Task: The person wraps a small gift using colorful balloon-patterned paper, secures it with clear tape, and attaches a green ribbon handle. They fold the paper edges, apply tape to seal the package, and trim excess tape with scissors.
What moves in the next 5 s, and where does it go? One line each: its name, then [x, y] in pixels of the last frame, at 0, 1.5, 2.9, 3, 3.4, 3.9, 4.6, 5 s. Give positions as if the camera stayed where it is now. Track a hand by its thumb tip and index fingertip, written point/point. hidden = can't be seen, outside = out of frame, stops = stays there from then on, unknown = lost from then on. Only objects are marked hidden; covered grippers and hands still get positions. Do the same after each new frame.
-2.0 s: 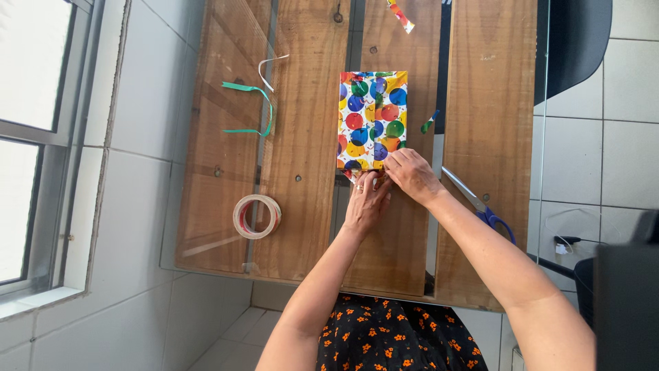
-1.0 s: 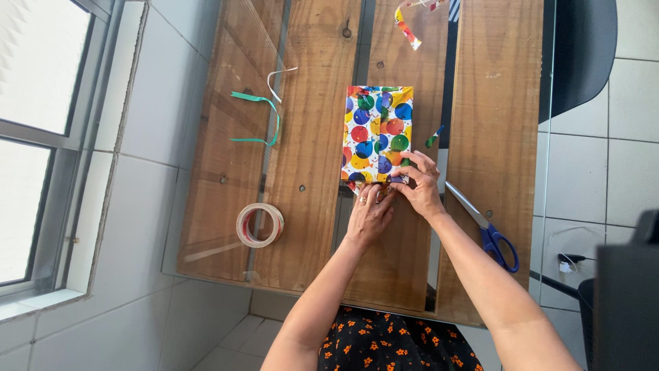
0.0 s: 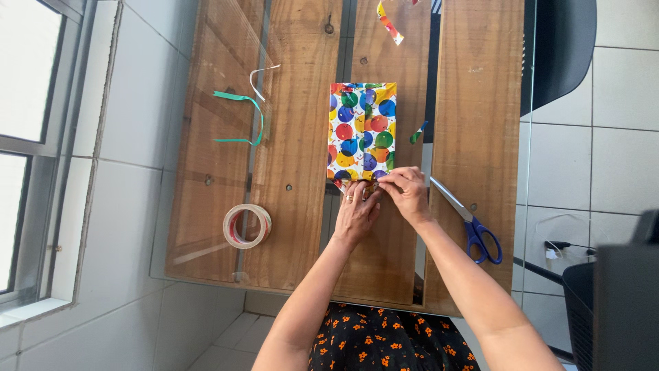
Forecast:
gift wrapped in balloon paper: [361, 132] [359, 136] [343, 186] [342, 198] [346, 200] stops
blue-handled scissors: [468, 218] [468, 218] [468, 218] [468, 218] [470, 216] [463, 230] [421, 240] [417, 229]
left hand: [378, 205]/[380, 189] [338, 206]/[349, 193] [368, 227]/[368, 223] [374, 234]/[374, 229] [375, 239]/[356, 185] [380, 236]/[385, 169] [379, 230]/[385, 163] [379, 230]/[385, 164]
right hand: [381, 185]/[382, 179] [370, 207]/[365, 197] [383, 165]/[377, 156] [373, 166]/[367, 160] [471, 223]/[480, 212] [471, 255]/[480, 245] [422, 256]/[425, 262] [416, 244]/[419, 251]

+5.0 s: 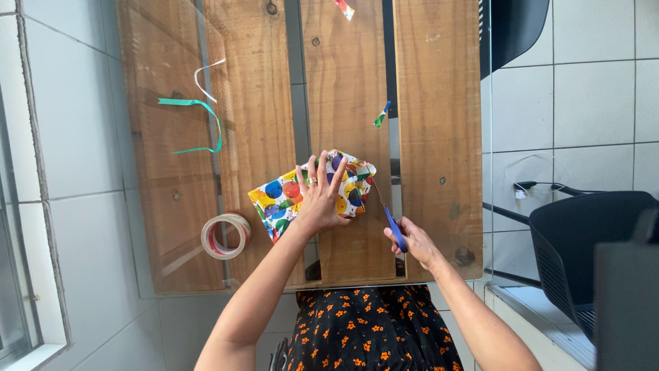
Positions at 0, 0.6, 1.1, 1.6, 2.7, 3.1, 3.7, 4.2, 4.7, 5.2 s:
gift wrapped in balloon paper: [310, 195] [311, 196] [311, 196] [300, 167] [295, 165] [308, 148] [311, 139] stops
blue-handled scissors: [387, 211] [385, 210] [390, 210] [445, 192] [448, 197] stops
left hand: [348, 223]/[343, 158] [348, 226]/[345, 161] [348, 226]/[350, 163] [296, 216]/[350, 189] [316, 232]/[318, 212] [308, 217]/[318, 199] [309, 209]/[316, 194] [312, 207]/[316, 193] [314, 200]/[316, 194] [310, 191]/[307, 190]
right hand: [387, 229]/[392, 233] [383, 229]/[390, 234] [387, 227]/[392, 232] [445, 219]/[453, 215] [357, 195]/[337, 185] [345, 196]/[334, 185] [344, 201]/[337, 196] [341, 198]/[337, 194] [338, 189]/[338, 186] [337, 187]/[336, 185]

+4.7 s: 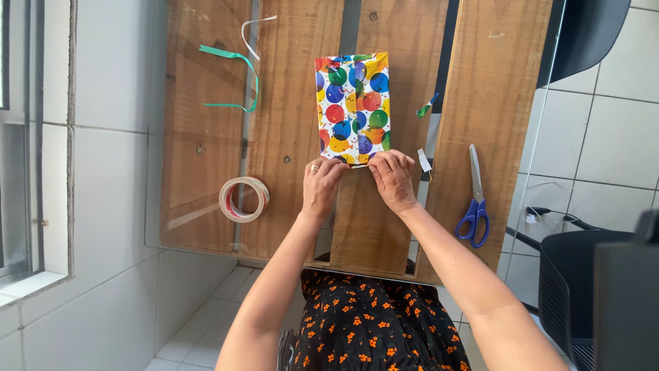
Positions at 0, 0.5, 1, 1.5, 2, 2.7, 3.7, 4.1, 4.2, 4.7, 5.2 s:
roll of clear tape: [244, 199] [244, 199] [244, 199] [244, 199] [244, 199] [244, 199] [244, 199] [244, 199] [243, 198] [277, 211] [308, 241]
left hand: [343, 173]/[346, 167] [340, 163]/[338, 161] [343, 169]/[344, 165] [342, 168]/[344, 164] [341, 165]/[343, 164] [344, 163]/[341, 160] [302, 201]/[282, 164] [259, 216]/[259, 192] [258, 214]/[260, 194] [276, 221]/[272, 206] [312, 258]/[297, 214]
right hand: [370, 167]/[371, 163] [370, 164]/[370, 161] [367, 163]/[368, 160] [369, 166]/[370, 162] [366, 164]/[369, 162] [366, 167]/[369, 161] [361, 163]/[367, 155] [366, 164]/[369, 155] [364, 165]/[367, 156] [286, 215]/[280, 194] [311, 224]/[311, 220]

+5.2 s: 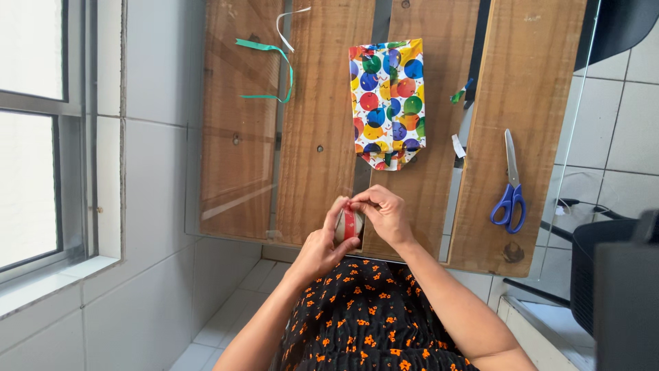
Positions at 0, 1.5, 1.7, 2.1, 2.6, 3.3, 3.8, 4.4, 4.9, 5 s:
blue-handled scissors: [513, 183] [521, 187] [507, 199] [445, 274] [418, 263] [432, 261] [424, 273] [456, 202] stops
roll of clear tape: [349, 224] [371, 275] [370, 274] [368, 275] [368, 277] [352, 279] [339, 269] [355, 267] [366, 268] [363, 266]
left hand: [358, 237]/[343, 193] [379, 244]/[381, 251] [379, 246]/[383, 252] [378, 246]/[383, 252] [376, 247]/[382, 253] [359, 248]/[365, 255] [344, 240]/[351, 244] [365, 244]/[371, 245] [380, 248]/[380, 245] [378, 247]/[375, 237]
right hand: [354, 205]/[354, 201] [515, 220]/[527, 212] [511, 231]/[518, 225] [462, 301]/[465, 295] [432, 285]/[437, 281] [450, 289]/[456, 276] [438, 295]/[439, 285] [477, 228]/[482, 207] [375, 239]/[375, 233] [375, 239]/[377, 235]

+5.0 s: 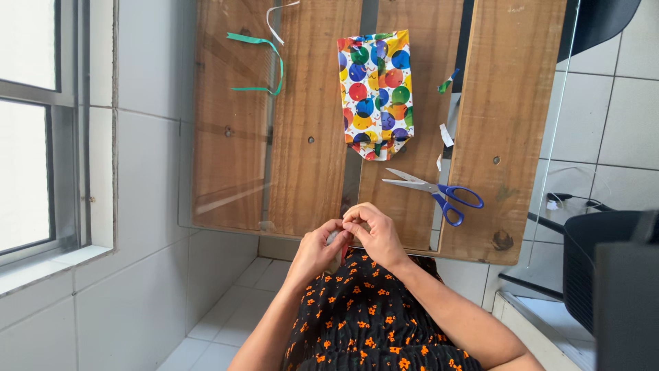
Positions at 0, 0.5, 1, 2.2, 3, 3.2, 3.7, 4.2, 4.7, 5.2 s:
roll of clear tape: [337, 253] [337, 245] [317, 232] [264, 192] stops
piece of clear tape: hidden hidden hidden [376, 218] [421, 220] [419, 222] [435, 189] [392, 145] [386, 148] [395, 129]
left hand: [349, 232]/[347, 223] [342, 231]/[336, 230] [337, 243]/[320, 208] [368, 240]/[355, 220] [424, 226]/[420, 229] [417, 229]/[412, 231] [381, 205]/[370, 180] [366, 165]/[377, 144] [368, 161]/[376, 147] [367, 161]/[373, 148]
right hand: [347, 224]/[348, 221] [347, 227]/[343, 224] [334, 229]/[339, 223] [384, 217]/[385, 215] [430, 216]/[429, 210] [433, 222]/[436, 192] [445, 194]/[444, 178] [414, 160]/[405, 144] [405, 159]/[395, 149] [399, 151]/[403, 136]

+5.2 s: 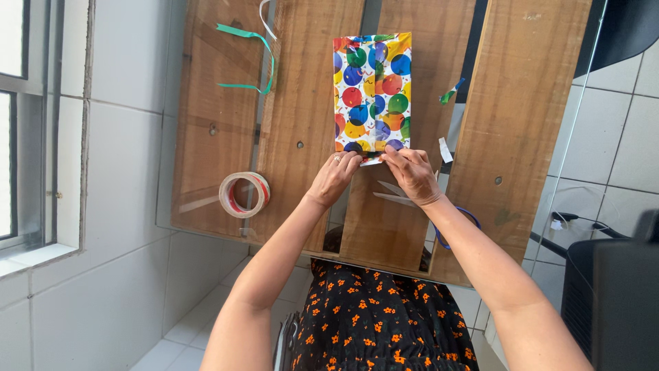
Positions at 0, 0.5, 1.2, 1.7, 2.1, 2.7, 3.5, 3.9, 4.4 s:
piece of clear tape: [382, 138] [400, 124] [389, 136] [390, 135] [386, 131] [393, 119] [383, 119] [370, 140] [367, 143]
left hand: [352, 169]/[359, 156] [357, 154]/[356, 150] [354, 152]/[356, 149] [357, 152]/[358, 147] [359, 151]/[358, 149] [356, 144]/[353, 139] [372, 171]/[374, 145] [388, 176]/[380, 148] [384, 176]/[380, 150]
right hand: [385, 161]/[387, 147] [389, 151]/[402, 129] [389, 154]/[394, 145] [388, 151]/[396, 140] [387, 149]/[395, 132] [385, 146]/[399, 119] [384, 141]/[391, 119] [374, 142]/[380, 140] [369, 143]/[377, 146]

